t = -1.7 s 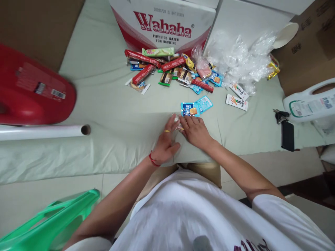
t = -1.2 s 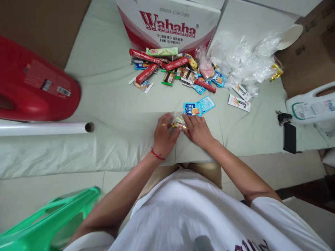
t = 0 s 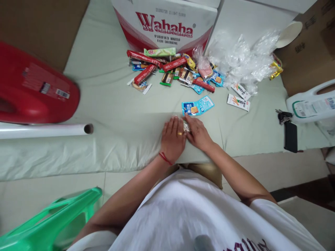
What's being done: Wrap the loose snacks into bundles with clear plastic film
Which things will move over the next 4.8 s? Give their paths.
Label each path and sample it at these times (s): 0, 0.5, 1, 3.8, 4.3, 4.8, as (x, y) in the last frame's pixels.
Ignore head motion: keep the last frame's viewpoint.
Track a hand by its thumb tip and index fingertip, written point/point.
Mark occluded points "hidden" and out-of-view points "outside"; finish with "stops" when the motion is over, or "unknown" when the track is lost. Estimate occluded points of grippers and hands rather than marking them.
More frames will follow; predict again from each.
film-wrapped yellow snack bundle: (184, 125) (186, 124) (185, 113) hidden (283, 52) (283, 52)
left hand: (183, 132)/(183, 121) (186, 133)/(191, 122) (185, 117)/(185, 111) unknown
right hand: (185, 131)/(181, 115) (194, 134)/(192, 109) (209, 127)/(208, 117) unknown

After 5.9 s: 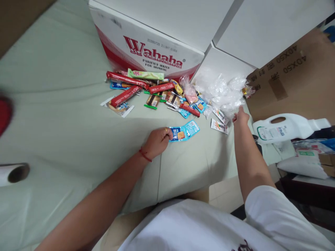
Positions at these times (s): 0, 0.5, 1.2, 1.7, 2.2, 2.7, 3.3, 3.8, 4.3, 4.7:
clear plastic film sheet: hidden (231, 121) (181, 134) (184, 140) (183, 146) (184, 148) (180, 143) (184, 153) (179, 161) (186, 156)
left hand: (165, 138)/(170, 140) (172, 142)/(175, 145) (175, 137)/(175, 138) (183, 149)/(182, 151) (179, 138)/(175, 141) (178, 136)/(174, 139) (181, 141)/(175, 136) (182, 145)/(177, 134) (183, 145)/(180, 146) (182, 147)/(177, 145)

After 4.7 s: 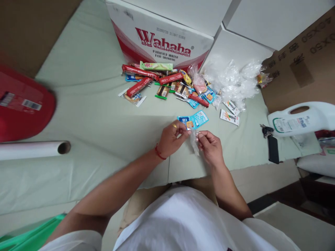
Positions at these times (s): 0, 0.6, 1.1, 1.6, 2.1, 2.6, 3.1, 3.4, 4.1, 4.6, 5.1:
clear plastic film sheet: (194, 142) (196, 132) (196, 134) (197, 127) (204, 130) (208, 129) (211, 131) (209, 131) (206, 133) (209, 133) (208, 137)
left hand: (190, 132)/(185, 131) (185, 128)/(184, 128) (187, 130)/(184, 130) (190, 127)/(183, 128) (189, 126)/(184, 130) (193, 133)/(186, 138) (196, 136)/(191, 139) (194, 137)/(188, 139) (201, 150)/(192, 141) (191, 134)/(187, 135) (188, 129)/(184, 130)
right hand: (198, 134)/(196, 137) (216, 131)/(217, 135) (194, 135)/(195, 134) (203, 131)/(204, 136) (216, 133)/(215, 136) (222, 132)/(220, 135) (225, 136)/(221, 137) (223, 136)/(220, 137) (213, 136)/(209, 136) (223, 135)/(221, 137) (232, 138)/(234, 143)

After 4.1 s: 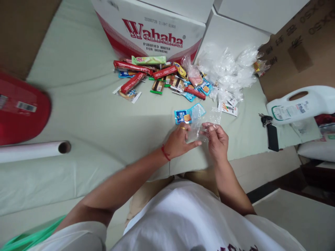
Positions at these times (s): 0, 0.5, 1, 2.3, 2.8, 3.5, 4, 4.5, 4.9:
clear plastic film sheet: (203, 124) (206, 124) (206, 129) (204, 139) (190, 151) (199, 141) (195, 133) (187, 134) (188, 133)
left hand: (200, 141)/(190, 134) (188, 126)/(185, 127) (186, 122)/(181, 123) (178, 133)/(177, 135) (157, 158)/(163, 162) (184, 146)/(181, 146) (177, 147)/(175, 147) (175, 138)/(170, 145) (174, 136)/(170, 144)
right hand: (210, 127)/(206, 128) (221, 125)/(219, 128) (230, 128)/(232, 132) unknown

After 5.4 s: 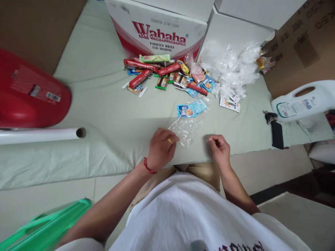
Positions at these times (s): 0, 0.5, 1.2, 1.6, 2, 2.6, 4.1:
clear plastic film sheet: (187, 125) (188, 125) (188, 126) (189, 127) (190, 127) (190, 127) (199, 131)
left hand: (174, 140)/(178, 138) (186, 142)/(185, 145) (191, 144)/(190, 147) (193, 144)/(192, 148) (191, 144)/(193, 145) (191, 144)/(197, 139) (192, 144)/(187, 147)
right hand: (210, 139)/(209, 141) (209, 142)/(208, 144) (193, 145)/(194, 147) (195, 144)/(196, 145) (200, 146)/(200, 148) (201, 147)/(203, 142) (204, 140)/(206, 144)

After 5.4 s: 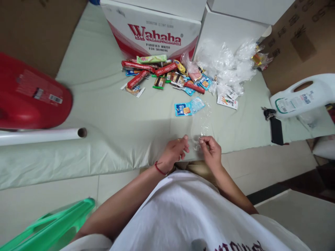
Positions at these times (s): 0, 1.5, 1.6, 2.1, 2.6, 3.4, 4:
clear plastic film sheet: (199, 128) (203, 129) (198, 129) (185, 137) (183, 138) (175, 140) (180, 139)
left hand: (189, 137)/(187, 148) (190, 127)/(188, 132) (184, 124)/(183, 130) (161, 132)/(159, 141) (175, 141)/(172, 149) (153, 125)/(155, 133) (150, 127)/(149, 129)
right hand: (202, 141)/(200, 141) (216, 140)/(214, 142) (216, 137)/(215, 139) (203, 132)/(202, 129) (181, 125)/(182, 127) (189, 122)/(190, 127) (204, 124)/(205, 129)

